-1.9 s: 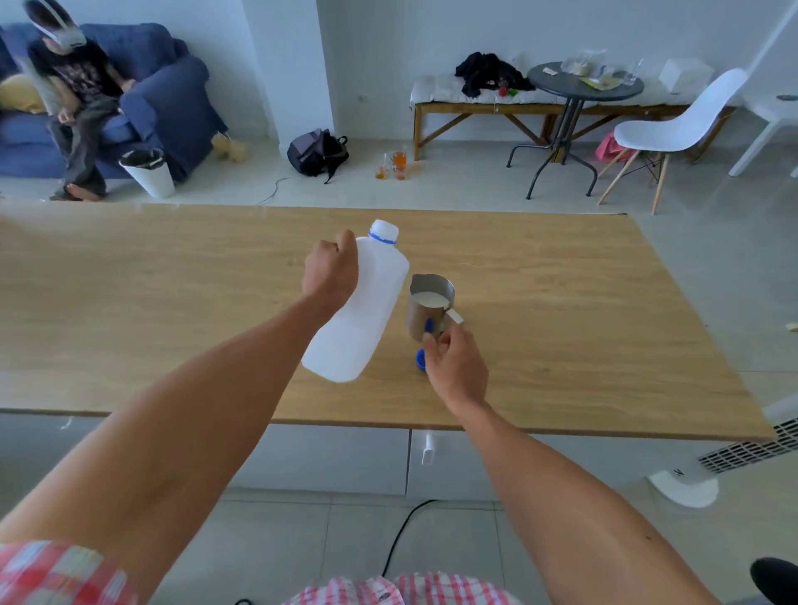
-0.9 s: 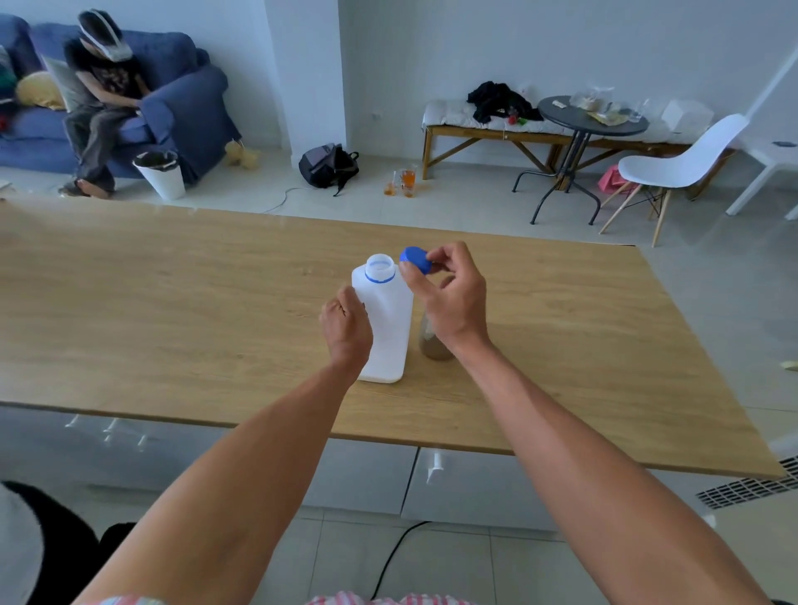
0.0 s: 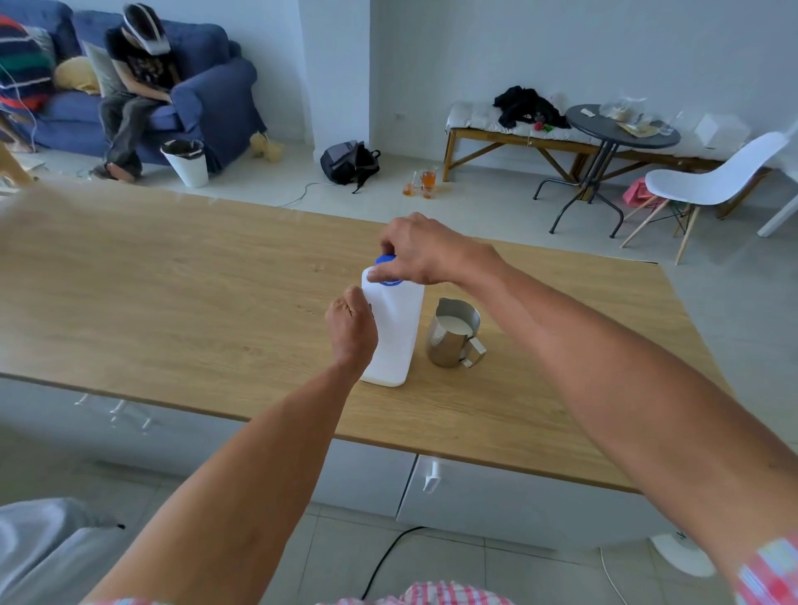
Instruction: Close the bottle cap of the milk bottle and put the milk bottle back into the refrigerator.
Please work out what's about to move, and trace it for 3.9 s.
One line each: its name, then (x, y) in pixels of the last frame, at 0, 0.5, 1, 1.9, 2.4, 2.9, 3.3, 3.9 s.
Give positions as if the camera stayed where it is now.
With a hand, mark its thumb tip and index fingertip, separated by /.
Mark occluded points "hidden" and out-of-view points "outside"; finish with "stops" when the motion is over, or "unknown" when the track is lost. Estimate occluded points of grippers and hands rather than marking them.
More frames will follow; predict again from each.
white plastic milk bottle: (391, 328) (392, 328) (393, 330) (389, 327) (376, 310) (369, 292) (329, 287) (103, 481)
blue bottle cap: (388, 266) (390, 265) (383, 263) (390, 267) (377, 235) (365, 217) (306, 218) outside
left hand: (353, 294)/(363, 318) (353, 295)/(360, 321) (345, 293)/(361, 314) (353, 291)/(359, 313) (335, 266)/(343, 295) (328, 251)/(331, 276) (276, 259)/(295, 285) outside/(35, 510)
right hand: (372, 273)/(396, 266) (368, 273)/(404, 263) (369, 256)/(405, 271) (423, 271)/(428, 295) (411, 319)/(388, 337) (401, 300)/(374, 314) (356, 293)/(336, 315) (165, 434)/(150, 476)

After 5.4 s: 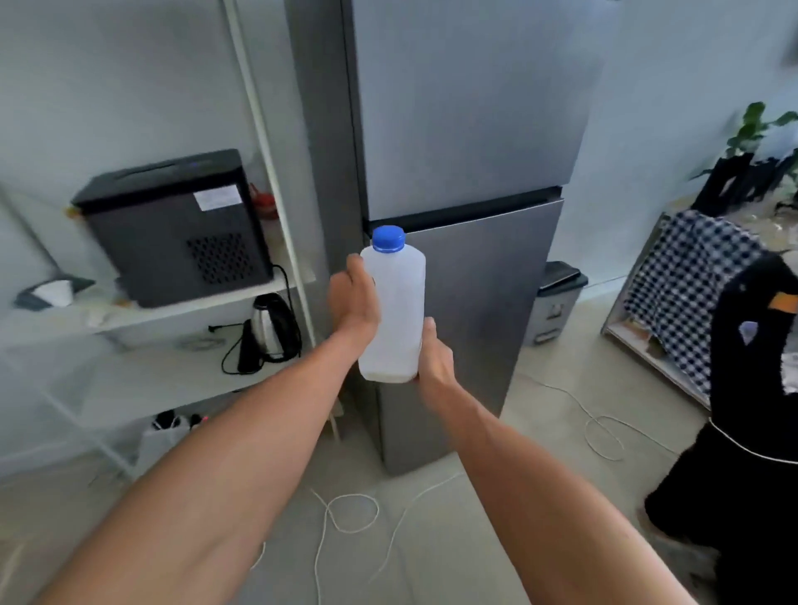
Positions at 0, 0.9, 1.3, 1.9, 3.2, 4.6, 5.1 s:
white plastic milk bottle: (393, 311) (354, 279) (347, 287) (372, 306) (505, 373) hidden hidden
blue bottle cap: (388, 237) (342, 219) (338, 229) (374, 247) (493, 334) hidden hidden
gray lower refrigerator door: (464, 331) (458, 307) (455, 305) (472, 329) (555, 314) (482, 332) (473, 317)
left hand: (357, 260)/(371, 289) (319, 247)/(329, 265) (313, 256)/(323, 275) (343, 268)/(358, 289) (480, 350)/(494, 361) (444, 286)/(448, 299) (396, 256)/(403, 273)
right hand: (427, 322)/(403, 342) (399, 212)/(393, 230) (397, 212)/(401, 225) (470, 245)/(488, 252) (612, 264)/(629, 289) (503, 253)/(518, 256) (477, 241)/(484, 243)

